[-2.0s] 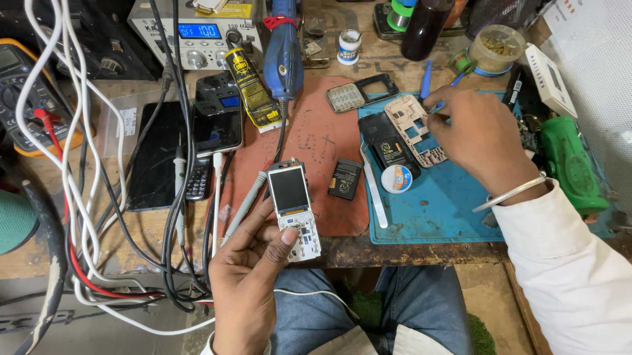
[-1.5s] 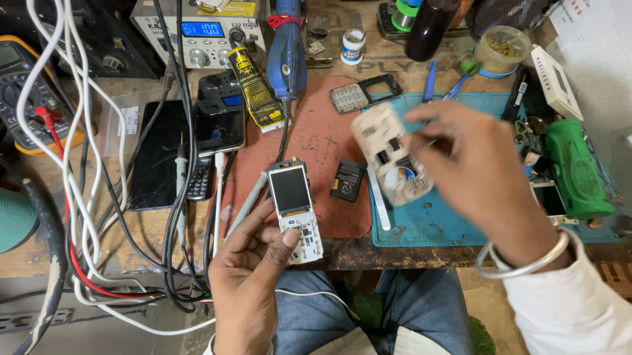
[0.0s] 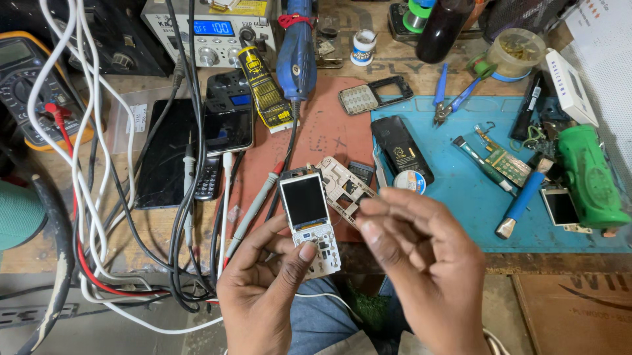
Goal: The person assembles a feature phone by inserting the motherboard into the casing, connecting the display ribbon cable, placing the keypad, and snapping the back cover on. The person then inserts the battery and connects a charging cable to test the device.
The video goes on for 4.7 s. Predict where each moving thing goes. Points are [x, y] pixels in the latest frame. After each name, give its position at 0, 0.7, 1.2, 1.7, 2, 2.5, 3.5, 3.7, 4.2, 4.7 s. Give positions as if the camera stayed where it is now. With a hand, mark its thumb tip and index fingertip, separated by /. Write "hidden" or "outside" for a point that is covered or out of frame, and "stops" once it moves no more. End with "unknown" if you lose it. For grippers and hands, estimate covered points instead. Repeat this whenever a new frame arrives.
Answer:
phone motherboard with display: [310, 223] [377, 219] [415, 232] [408, 252] [397, 257] [384, 247] [406, 208] [431, 199] [414, 191] [407, 178]
beige phone casing frame: [346, 192] [346, 192] [346, 192] [346, 192] [346, 192] [346, 192] [346, 192] [346, 192] [357, 180] [342, 191]
left hand: [310, 253]/[291, 219] [381, 293]/[341, 226] [333, 229]/[314, 193] [403, 262]/[391, 208] [402, 262]/[398, 223] [385, 263]/[393, 218] [375, 246]/[351, 190] [355, 219]/[325, 196] [393, 199]/[322, 149] [350, 233]/[328, 165]
right hand: [366, 232]/[379, 191] [385, 242]/[384, 205] [445, 228]/[412, 215] [450, 255]/[401, 228] [435, 272]/[391, 236] [419, 266]/[383, 229] [432, 225]/[404, 182] [442, 213]/[417, 169] [412, 201]/[407, 165] [394, 201]/[419, 131]

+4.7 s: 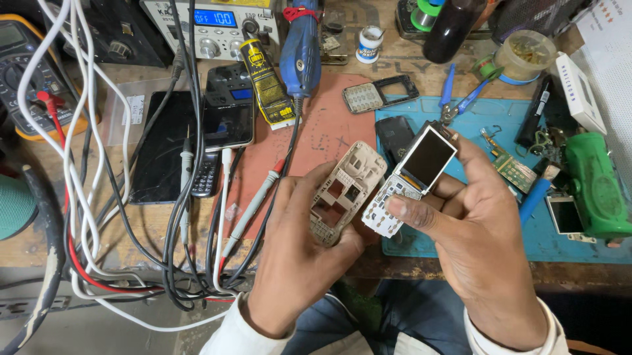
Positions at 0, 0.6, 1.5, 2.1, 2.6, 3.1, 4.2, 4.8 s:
phone motherboard with display: [411, 180] [367, 191] [358, 191] [357, 188] [350, 183] [346, 194] [321, 226] [336, 233]
beige phone casing frame: [345, 193] [332, 180] [333, 177] [341, 184] [346, 179] [340, 187] [318, 213] [333, 223]
left hand: [350, 235]/[330, 164] [283, 204]/[350, 158] [283, 204]/[357, 168] [330, 229]/[358, 166] [328, 218]/[341, 169] [352, 228]/[353, 197] [344, 245]/[346, 214] [354, 260]/[370, 237]
right hand: [396, 204]/[424, 133] [355, 215]/[407, 122] [344, 218]/[380, 134] [347, 214]/[372, 134] [358, 226]/[361, 186] [391, 228]/[389, 202] [374, 261]/[381, 229] [388, 265]/[378, 240]

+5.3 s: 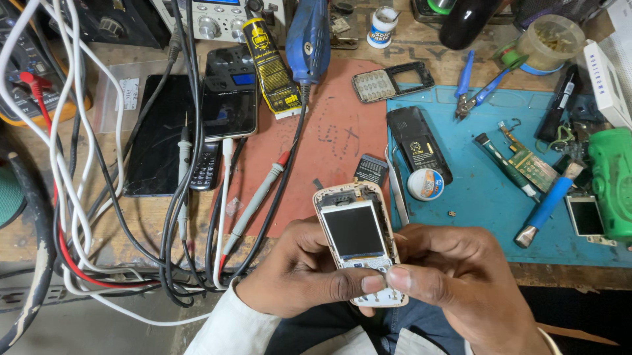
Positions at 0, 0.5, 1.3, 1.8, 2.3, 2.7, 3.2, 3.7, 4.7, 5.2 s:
phone motherboard with display: [359, 248] [361, 248] [407, 215] [405, 215] [377, 201] [374, 207] [375, 208] [369, 212] stops
beige phone casing frame: [360, 244] [362, 245] [405, 212] [405, 213] [376, 198] [374, 204] [375, 206] [370, 210] stops
left hand: [370, 287]/[384, 258] [374, 285]/[385, 258] [378, 257]/[386, 237] [378, 253]/[379, 239] [380, 251]/[391, 241] [379, 253]/[392, 238] [373, 241]/[384, 218] [361, 239]/[374, 215] [372, 249]/[383, 208] [378, 250]/[385, 205]
right hand: [402, 275]/[381, 261] [406, 277]/[401, 263] [408, 249]/[404, 229] [406, 245]/[404, 224] [416, 254]/[407, 230] [417, 236]/[412, 210] [427, 230]/[427, 201] [410, 242]/[414, 201] [421, 254]/[421, 235] [428, 251]/[429, 230]

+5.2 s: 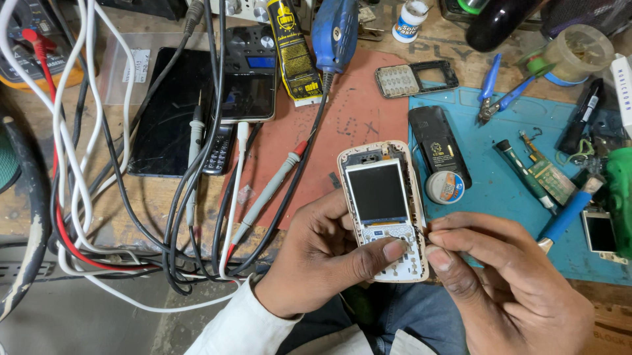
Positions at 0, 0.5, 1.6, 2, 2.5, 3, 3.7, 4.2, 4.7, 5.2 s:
phone motherboard with display: [383, 214] [368, 210] [346, 215] [349, 200] [362, 193] [337, 201] [345, 199] stops
beige phone casing frame: [383, 212] [368, 206] [346, 211] [349, 199] [362, 192] [338, 201] [346, 199] stops
metal tweezers: [418, 187] [418, 187] [418, 187] [415, 193] [490, 223] [464, 223] [430, 199] [424, 204] [426, 205] [422, 208]
left hand: [392, 251]/[400, 205] [384, 241]/[387, 205] [378, 234]/[371, 211] [378, 224]/[377, 206] [379, 216]/[371, 168] [339, 205]/[321, 167] [350, 259]/[350, 228] [345, 269]/[360, 233] [349, 272]/[356, 230] [350, 272]/[356, 229]
right hand: [440, 255]/[443, 235] [417, 249]/[426, 228] [400, 260]/[410, 237] [421, 231]/[443, 212] [487, 225]/[508, 224] [429, 234]/[444, 209] [394, 219]/[407, 195] [387, 222]/[399, 198] [389, 223]/[400, 199] [383, 226]/[395, 200]

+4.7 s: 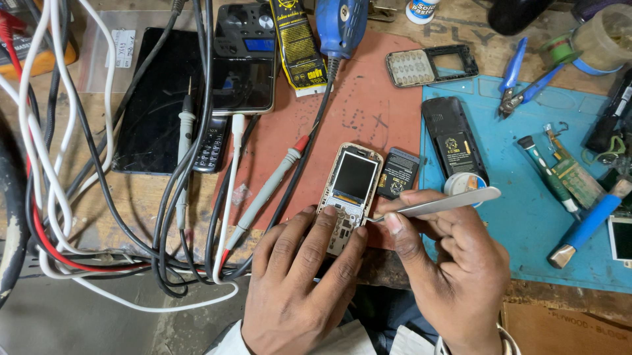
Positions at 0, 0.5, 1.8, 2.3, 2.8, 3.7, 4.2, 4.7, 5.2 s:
metal tweezers: [437, 205] [432, 209] [394, 190] [411, 188] [421, 186] [428, 185] [425, 184] [436, 183] [526, 160]
left hand: [351, 273]/[360, 229] [352, 272]/[361, 228] [347, 269]/[357, 237] [352, 272]/[358, 237] [354, 262]/[354, 233] [354, 264]/[351, 232] [355, 262]/[352, 230] [360, 263]/[352, 210] [353, 256]/[350, 209]
right hand: [396, 222]/[408, 197] [390, 226]/[403, 198] [375, 217]/[378, 185] [379, 217]/[385, 184] [390, 217]/[391, 182] [392, 212]/[397, 178] [390, 207]/[395, 177] [398, 209]/[406, 175] [481, 198]/[513, 173]

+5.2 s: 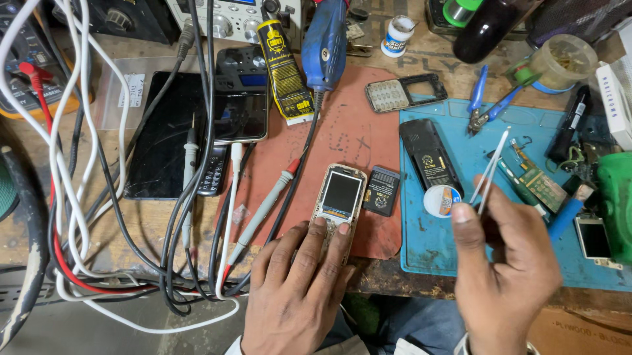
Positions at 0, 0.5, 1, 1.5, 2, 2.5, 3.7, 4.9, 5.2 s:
phone motherboard with display: [336, 211] [334, 213] [334, 214] [334, 213] [335, 214] [336, 215] [337, 216] [352, 234] [358, 224]
beige phone casing frame: [337, 210] [335, 213] [335, 214] [335, 213] [336, 214] [337, 216] [337, 216] [352, 234] [359, 222]
metal tweezers: [491, 173] [494, 196] [487, 197] [486, 197] [485, 198] [476, 198] stops
left hand: [347, 270]/[341, 224] [342, 270]/[338, 230] [342, 271]/[336, 232] [342, 269]/[336, 232] [341, 270]/[335, 235] [352, 271]/[321, 225] [346, 265]/[326, 241] [374, 287]/[319, 301] [336, 218]/[328, 186]
right hand: [459, 208]/[485, 184] [473, 213]/[500, 187] [470, 218]/[495, 193] [469, 217]/[494, 192] [470, 217]/[493, 194] [465, 217]/[494, 193] [379, 224]/[373, 208] [383, 208]/[372, 182] [375, 198]/[361, 180]

